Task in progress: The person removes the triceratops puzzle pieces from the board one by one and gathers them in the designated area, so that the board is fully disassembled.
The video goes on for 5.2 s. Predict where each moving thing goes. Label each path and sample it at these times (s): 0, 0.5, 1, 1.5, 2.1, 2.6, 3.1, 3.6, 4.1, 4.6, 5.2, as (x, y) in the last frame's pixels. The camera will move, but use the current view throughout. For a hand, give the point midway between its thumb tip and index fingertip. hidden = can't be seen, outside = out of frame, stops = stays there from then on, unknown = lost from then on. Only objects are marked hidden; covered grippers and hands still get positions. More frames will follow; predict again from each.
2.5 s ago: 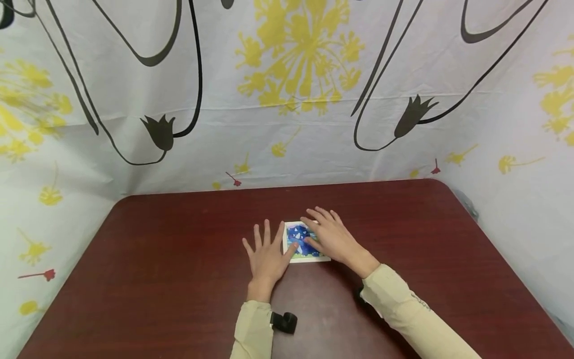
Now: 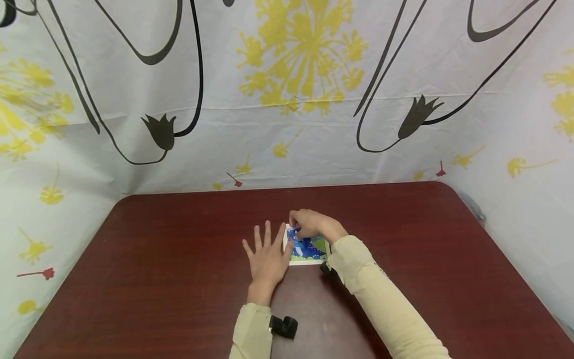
pink and blue corner puzzle piece: (292, 232) (293, 232) (293, 231) (296, 228) (331, 215) (334, 221) stops
right hand: (299, 234) (300, 233) (299, 232) (302, 229) (339, 217) (343, 220) (342, 214) (320, 224) (306, 233) stops

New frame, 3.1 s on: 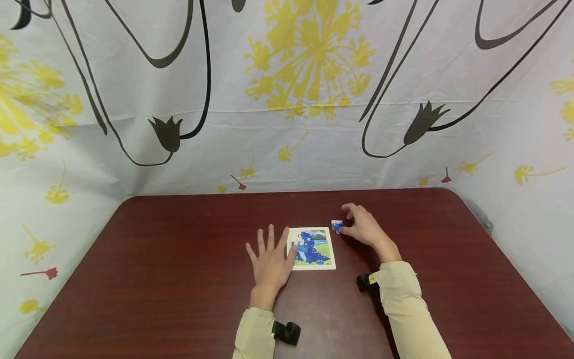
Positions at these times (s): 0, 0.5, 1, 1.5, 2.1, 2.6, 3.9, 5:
blue and white edge puzzle piece: (309, 236) (309, 236) (309, 236) (307, 237) (309, 235) (309, 234) (327, 222) (355, 225)
right hand: (347, 219) (324, 229) (310, 237) (308, 238) (308, 237) (312, 236) (334, 224) (364, 225)

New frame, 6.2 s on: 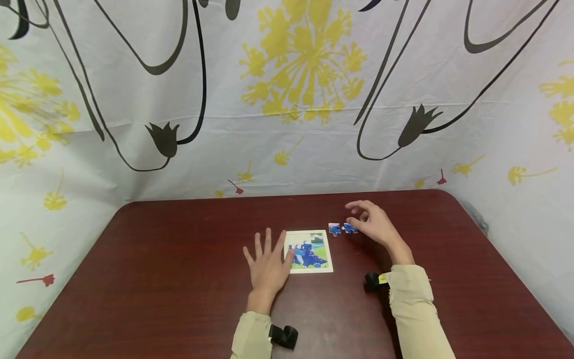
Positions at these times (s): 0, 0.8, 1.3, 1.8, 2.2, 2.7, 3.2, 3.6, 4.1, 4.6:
green and white corner puzzle piece: (317, 239) (318, 239) (319, 238) (322, 234) (316, 236) (317, 236) (332, 229) (349, 224) (366, 224) (368, 227)
right hand: (351, 215) (319, 245) (320, 245) (320, 239) (320, 241) (322, 238) (339, 227) (357, 224) (374, 223) (377, 226)

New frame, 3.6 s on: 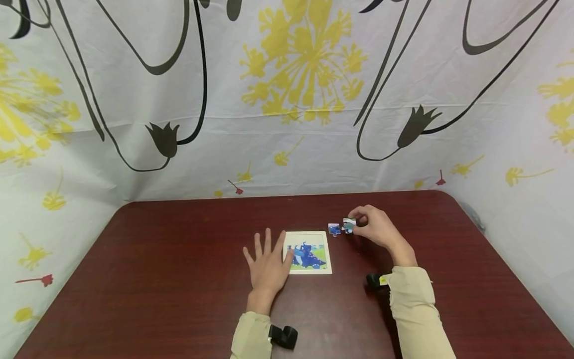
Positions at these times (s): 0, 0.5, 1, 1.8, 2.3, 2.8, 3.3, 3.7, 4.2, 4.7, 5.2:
green and white corner puzzle piece: (349, 224) (365, 224) stops
right hand: (356, 224) (373, 223) (377, 226) (375, 227) (374, 218) (314, 236) (302, 251) (303, 252) (303, 252) (302, 250) (310, 243)

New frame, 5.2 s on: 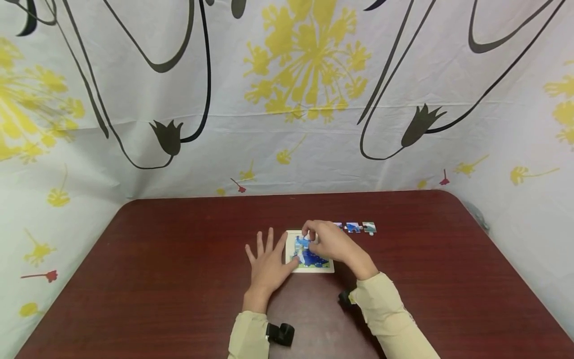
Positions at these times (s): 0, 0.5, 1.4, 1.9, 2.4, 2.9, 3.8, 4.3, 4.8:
light blue edge puzzle piece: (302, 244) (329, 227) (341, 241) (341, 241) (340, 241) hidden hidden hidden hidden
right hand: (312, 242) (339, 228) (352, 239) (353, 239) (351, 235) (328, 237) (318, 249) stops

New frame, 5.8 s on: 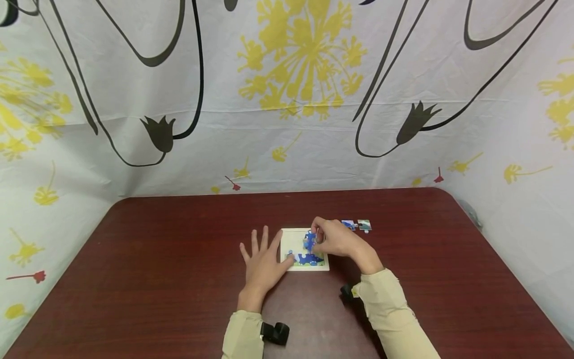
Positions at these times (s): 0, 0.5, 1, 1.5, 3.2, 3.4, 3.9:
dark blue puzzle piece: (309, 240) (325, 235) (342, 233) (353, 236) (352, 240) (352, 240) hidden
right hand: (319, 243) (335, 236) (353, 233) (362, 236) (362, 239) (363, 236) (334, 245)

